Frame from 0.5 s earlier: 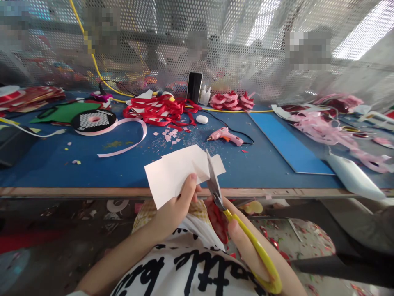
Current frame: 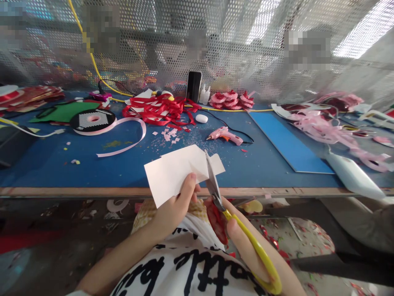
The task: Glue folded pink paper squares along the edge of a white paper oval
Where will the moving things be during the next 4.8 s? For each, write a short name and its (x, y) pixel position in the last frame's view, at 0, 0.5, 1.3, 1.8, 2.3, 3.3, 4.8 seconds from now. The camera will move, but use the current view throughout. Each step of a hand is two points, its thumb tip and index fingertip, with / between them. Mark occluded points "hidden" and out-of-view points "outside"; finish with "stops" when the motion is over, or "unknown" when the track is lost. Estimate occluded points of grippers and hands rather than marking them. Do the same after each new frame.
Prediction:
white paper sheet: (179, 173) (180, 174) (184, 173) (185, 173) (192, 196) (190, 163) (194, 173)
scissors with yellow and red handles: hidden hidden (222, 209) (227, 196) (233, 181) (231, 218) hidden
left hand: (194, 175)/(196, 194) (194, 174)/(196, 195) (201, 175)/(199, 198) (199, 181)/(192, 203) (194, 182)/(181, 192) (185, 165)/(185, 196) (192, 172)/(188, 194)

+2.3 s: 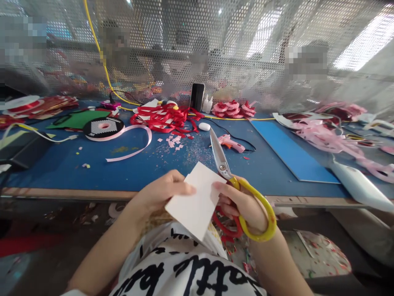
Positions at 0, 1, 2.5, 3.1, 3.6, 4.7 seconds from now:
white paper sheet: (196, 200) (193, 168) (197, 179) (195, 180) (178, 172) (176, 171)
scissors with yellow and red handles: (235, 186) (233, 221) hidden (223, 216) (225, 178) (219, 163)
left hand: (197, 186)/(185, 196) (189, 170)/(188, 200) (196, 177)/(191, 199) (198, 178)/(192, 202) (183, 170)/(178, 178) (179, 168)/(175, 176)
right hand: (213, 180)/(223, 192) (232, 244)/(212, 202) unknown

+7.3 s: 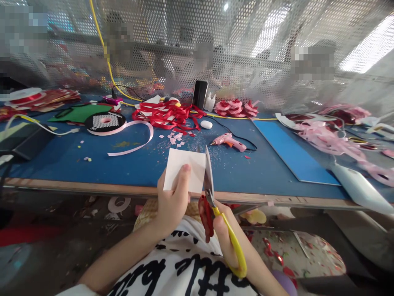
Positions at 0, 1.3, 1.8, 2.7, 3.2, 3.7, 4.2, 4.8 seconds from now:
white paper sheet: (186, 171) (188, 176) (185, 172) (185, 171) (188, 176) (196, 167) (190, 170) (196, 167)
scissors with yellow and red handles: (214, 209) (219, 209) (218, 209) (218, 207) (222, 209) (226, 206) (220, 208) (223, 205)
left hand: (187, 165)/(186, 184) (196, 171)/(191, 182) (196, 166)/(193, 173) (200, 169)/(197, 179) (203, 178)/(199, 180) (201, 167)/(200, 173) (199, 166)/(197, 177) (196, 169)/(202, 175)
right hand: (217, 215)/(194, 211) (220, 218)/(202, 208) unknown

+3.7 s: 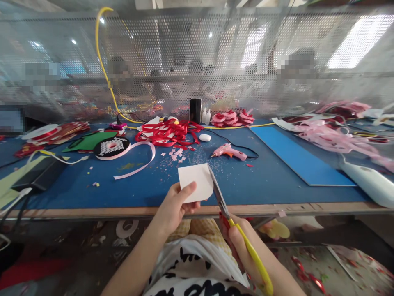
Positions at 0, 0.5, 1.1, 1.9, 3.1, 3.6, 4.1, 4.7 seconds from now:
white paper sheet: (196, 183) (191, 186) (196, 183) (191, 189) (189, 189) (189, 190) (193, 193) (199, 190)
scissors with yellow and red handles: (230, 220) (223, 223) (226, 220) (232, 227) (228, 228) stops
left hand: (199, 182)/(201, 188) (198, 182)/(198, 192) (195, 185)/(203, 190) (207, 191)/(199, 209) (204, 187)/(202, 193) (202, 190)/(200, 196) (205, 193)/(204, 199) (210, 187)/(212, 202)
right hand: (228, 224)/(209, 220) (222, 228)/(198, 215) (226, 224)/(206, 224) (234, 237)/(217, 243) (225, 236)/(206, 225) (222, 231)/(211, 237) (222, 231)/(203, 225) (227, 229)/(208, 226)

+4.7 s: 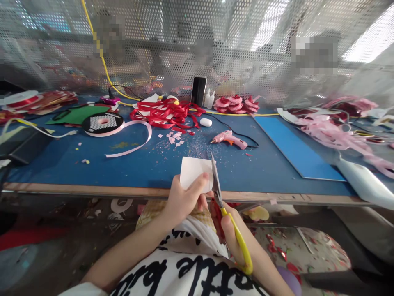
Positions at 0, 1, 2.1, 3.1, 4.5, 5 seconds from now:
white paper sheet: (197, 174) (185, 177) (190, 178) (193, 179) (193, 179) (196, 176)
left hand: (209, 172)/(209, 187) (199, 181)/(195, 190) (203, 179)/(199, 189) (205, 177)/(202, 187) (206, 178)/(202, 179) (203, 171)/(202, 171)
right hand: (224, 214)/(202, 209) (227, 220)/(209, 223) (220, 220)/(207, 227) (224, 222)/(218, 232) (227, 221)/(219, 232) (231, 218)/(211, 217)

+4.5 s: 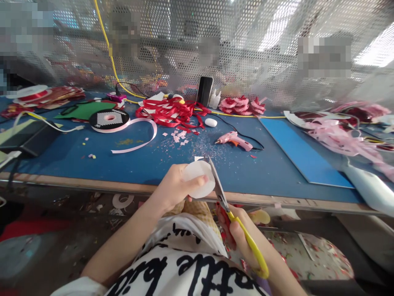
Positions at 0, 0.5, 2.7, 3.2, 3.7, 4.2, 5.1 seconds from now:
white paper sheet: (199, 178) (202, 176) (196, 156) (200, 165) (204, 172) (198, 169) (196, 171)
left hand: (212, 178)/(207, 179) (209, 171)/(207, 171) (200, 157)/(191, 156) (205, 164)/(194, 161) (206, 165)/(197, 169) (205, 166)/(194, 166) (202, 166)/(193, 167)
right hand: (232, 223)/(223, 233) (237, 219)/(215, 218) unknown

